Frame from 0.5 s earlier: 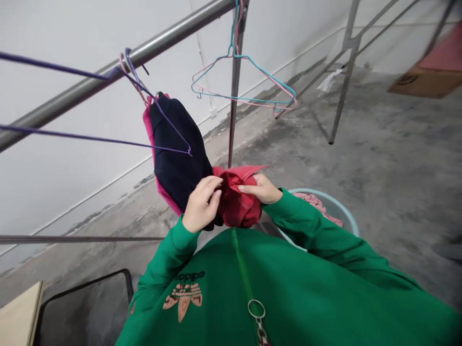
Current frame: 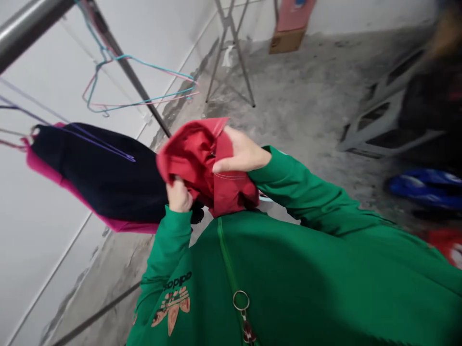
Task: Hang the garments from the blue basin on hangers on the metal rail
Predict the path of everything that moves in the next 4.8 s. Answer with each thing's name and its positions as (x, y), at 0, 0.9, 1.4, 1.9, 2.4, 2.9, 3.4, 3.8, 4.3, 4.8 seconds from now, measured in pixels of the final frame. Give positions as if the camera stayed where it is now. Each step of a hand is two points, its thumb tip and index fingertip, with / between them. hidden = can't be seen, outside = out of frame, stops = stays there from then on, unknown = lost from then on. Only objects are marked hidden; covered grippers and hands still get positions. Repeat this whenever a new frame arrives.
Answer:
red garment: (206, 163) hidden hidden (267, 176) (238, 170) stops
navy garment: (105, 173) (105, 173) (105, 173) (105, 173) (138, 183) (154, 184) (140, 200) (131, 194) (164, 201) (189, 216)
purple hanger: (72, 130) (72, 130) (72, 130) (72, 130) (72, 130) (72, 130) (84, 164) (115, 131) (136, 100) (144, 86)
whitish hanger: (1, 133) (1, 133) (1, 133) (1, 133) (1, 133) (1, 133) (1, 133) (50, 170) (98, 174) (98, 174)
left hand: (180, 164)/(184, 155) (216, 185)/(217, 184) (220, 191)/(218, 193) (208, 198)/(208, 201) (161, 196)/(152, 180) (121, 183)/(104, 183) (112, 194)/(101, 183) (90, 221)/(91, 218) (161, 211)/(159, 205) (185, 217)/(178, 208)

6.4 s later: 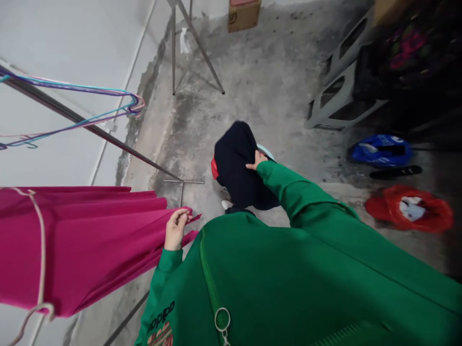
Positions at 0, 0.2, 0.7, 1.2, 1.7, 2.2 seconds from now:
whitish hanger: (38, 250) (38, 250) (38, 250) (38, 250) (38, 250) (13, 245)
left hand: (188, 213)/(186, 211) (186, 220)/(184, 219) (111, 288)/(122, 280) (36, 279)/(29, 242) (38, 301)/(46, 284) (66, 314)/(26, 317)

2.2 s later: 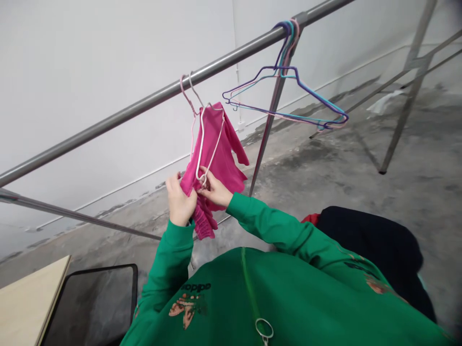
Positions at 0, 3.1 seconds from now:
pink shirt: (213, 163) (384, 265)
whitish hanger: (209, 139) (221, 134)
left hand: (193, 189)/(185, 172) (339, 266)/(340, 257)
right hand: (196, 192)/(197, 167) (409, 239)/(426, 234)

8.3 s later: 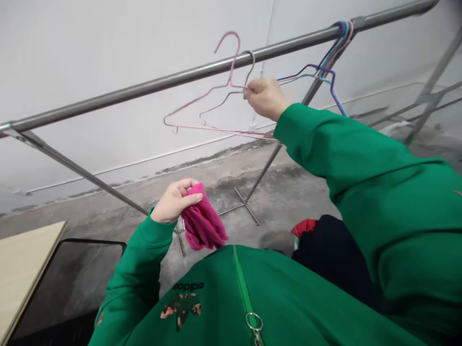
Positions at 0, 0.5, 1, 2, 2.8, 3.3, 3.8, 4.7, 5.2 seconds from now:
pink shirt: (202, 219) (204, 202) (251, 209) (286, 206) (263, 202) (271, 205) (254, 197) (232, 202) (252, 207)
pink hanger: (224, 111) (247, 144) (270, 210) (331, 193) (301, 194) (282, 192) (255, 183) (237, 181) (243, 187)
left hand: (208, 197)/(200, 194) (201, 174)/(198, 169) (264, 174)/(261, 168) (227, 183)/(220, 186) (240, 168)/(236, 180) (251, 185)/(251, 186) (213, 179)/(221, 170) (197, 183)/(203, 174) (203, 186)/(205, 186)
right hand: (244, 94)/(246, 101) (260, 137)/(264, 132) (295, 206)/(289, 202) (338, 183)/(328, 178) (291, 186)/(293, 186) (278, 184)/(287, 188) (299, 177)/(289, 164) (275, 187)/(271, 177) (270, 183)/(267, 188)

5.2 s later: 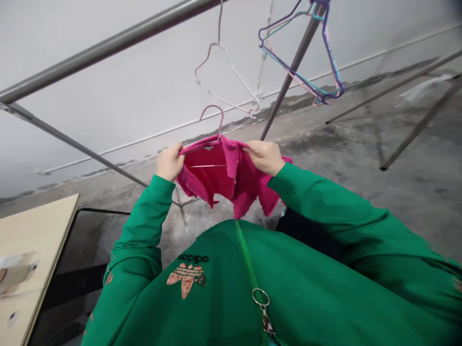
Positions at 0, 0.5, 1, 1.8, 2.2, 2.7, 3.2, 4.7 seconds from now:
pink shirt: (227, 173) (236, 170) (232, 166) (225, 169) (224, 166) (217, 167) (223, 167) (203, 165)
pink hanger: (217, 154) (235, 144) (243, 143) (238, 144) (227, 139) (218, 142) (212, 137) (138, 134)
left hand: (181, 154)/(184, 154) (179, 162)/(176, 150) (174, 152)/(176, 152) (178, 146)/(174, 150) (174, 145)/(172, 147) (162, 151)/(162, 153) (159, 158)/(162, 159) (141, 192)/(143, 187)
right hand: (245, 149)/(244, 155) (263, 142)/(260, 145) (268, 140)/(266, 144) (257, 145)/(269, 154) (257, 139)/(263, 147) (260, 142)/(258, 144) (254, 129)/(259, 132) (179, 138)/(181, 141)

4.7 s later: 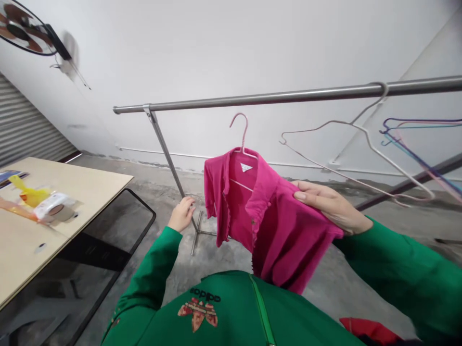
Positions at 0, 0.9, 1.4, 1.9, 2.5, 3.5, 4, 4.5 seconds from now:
navy garment: outside outside outside outside outside outside (366, 259) hidden
pink shirt: (260, 211) (192, 188) (191, 195) (194, 175) stops
pink hanger: (243, 168) (176, 140) (181, 128) stops
left hand: (193, 207)/(196, 203) (182, 229)/(186, 230) (194, 234)/(196, 235) (229, 243)/(231, 244) (291, 294)/(290, 295) (412, 315)/(406, 306) (294, 212)/(288, 206) (275, 205)/(273, 201)
right hand: (290, 194)/(282, 194) (182, 162)/(182, 164) (178, 165)/(180, 166) (288, 244)/(287, 253) outside (368, 310)/(350, 307) (362, 276)/(368, 253) unknown

